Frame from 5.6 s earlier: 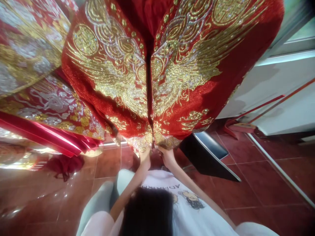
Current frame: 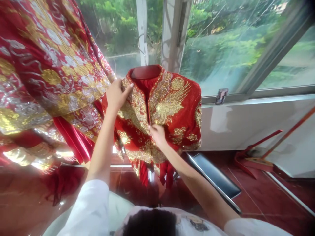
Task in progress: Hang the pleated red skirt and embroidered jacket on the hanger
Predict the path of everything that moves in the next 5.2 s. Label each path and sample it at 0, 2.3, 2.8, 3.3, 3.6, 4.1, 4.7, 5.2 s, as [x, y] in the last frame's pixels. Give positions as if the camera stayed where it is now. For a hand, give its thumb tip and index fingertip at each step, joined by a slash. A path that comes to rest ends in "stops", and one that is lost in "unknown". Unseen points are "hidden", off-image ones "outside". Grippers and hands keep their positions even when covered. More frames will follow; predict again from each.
red jacket with gold embroidery: [152, 118] [234, 170] [208, 183] [191, 177] stops
pleated red skirt: [162, 174] [149, 122] [151, 120] [153, 125] [153, 129] [154, 121] stops
left hand: [133, 85]/[126, 85] [107, 108]/[108, 105] [145, 112]/[143, 112] [147, 147]/[144, 150] [146, 109]/[146, 100] [150, 145]/[147, 139] [149, 121]/[149, 120] [144, 125]/[146, 129]
right hand: [148, 126]/[151, 133] [180, 159]/[182, 159] [178, 172]/[177, 171] [164, 142]/[163, 141] [151, 103]/[147, 97] [149, 147]/[152, 141] [151, 127]/[150, 126] [149, 127]/[149, 132]

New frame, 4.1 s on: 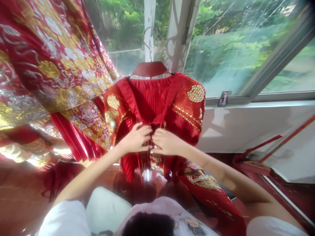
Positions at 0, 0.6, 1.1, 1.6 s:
left hand: [152, 146]/[148, 139] [151, 121]/[151, 119] [146, 125]/[148, 129] [145, 123]/[150, 117]
right hand: [150, 148]/[154, 142] [153, 127]/[152, 126] [150, 127]/[151, 132] [152, 137]/[152, 143]

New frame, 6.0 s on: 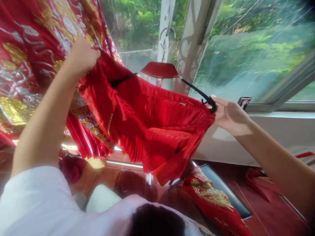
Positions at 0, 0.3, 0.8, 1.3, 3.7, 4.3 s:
pleated red skirt: [148, 125] [160, 130] [177, 134] hidden [157, 123] [163, 121]
left hand: [112, 52]/[106, 60] [145, 88]/[142, 92] [195, 70]/[186, 76] [190, 68]/[190, 64] [139, 71]/[134, 81] [135, 100]/[129, 85]
right hand: [207, 99]/[211, 101] [206, 98]/[208, 100] [218, 101]/[218, 98] unknown

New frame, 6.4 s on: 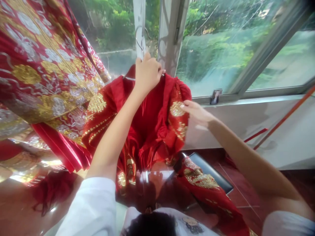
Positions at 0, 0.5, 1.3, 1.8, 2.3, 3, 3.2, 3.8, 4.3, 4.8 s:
pleated red skirt: [145, 128] [153, 125] [157, 125] [144, 129] [146, 130] [150, 126] [152, 124] [152, 122] [151, 123] [152, 119]
left hand: [164, 69]/[163, 75] [138, 72]/[139, 63] [112, 86]/[109, 96] [114, 92]/[112, 92] [116, 85]/[113, 88] [144, 146]/[142, 142] [145, 150]/[146, 151] [149, 159]/[149, 158] [147, 158]/[147, 157] [145, 155]/[144, 151]
right hand: [179, 102]/[183, 106] [188, 87]/[190, 92] [213, 103]/[219, 98] [192, 80]/[186, 80] [171, 75]/[178, 83] [146, 148]/[143, 146] [146, 150]/[145, 151] [147, 155]/[147, 156] [145, 155]/[151, 158] unknown

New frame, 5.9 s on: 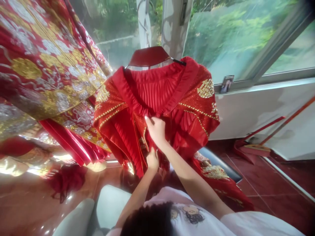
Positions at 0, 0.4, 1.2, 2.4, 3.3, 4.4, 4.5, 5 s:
pleated red skirt: [155, 115] [154, 114] [157, 114] [156, 114] [158, 118] [156, 121] stops
left hand: [154, 151]/[155, 149] [142, 141]/[145, 137] [158, 142]/[162, 149] [147, 131]/[143, 133] [139, 119]/[135, 127] [150, 100]/[153, 100] [151, 97]/[150, 97] [130, 98]/[131, 99]
right hand: [147, 116]/[151, 127] [148, 145]/[149, 153] [152, 136]/[153, 140] [154, 138]/[155, 143] [171, 120]/[168, 115] [165, 96]/[161, 99] [165, 92]/[163, 93] [176, 91]/[176, 84]

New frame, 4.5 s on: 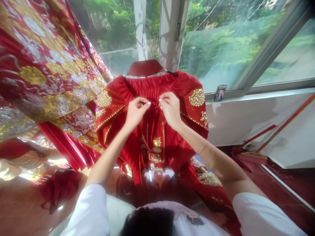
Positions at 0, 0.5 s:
left hand: [147, 105]/[147, 104] [128, 105]/[129, 105]
right hand: [160, 100]/[159, 101] [170, 100]/[170, 93]

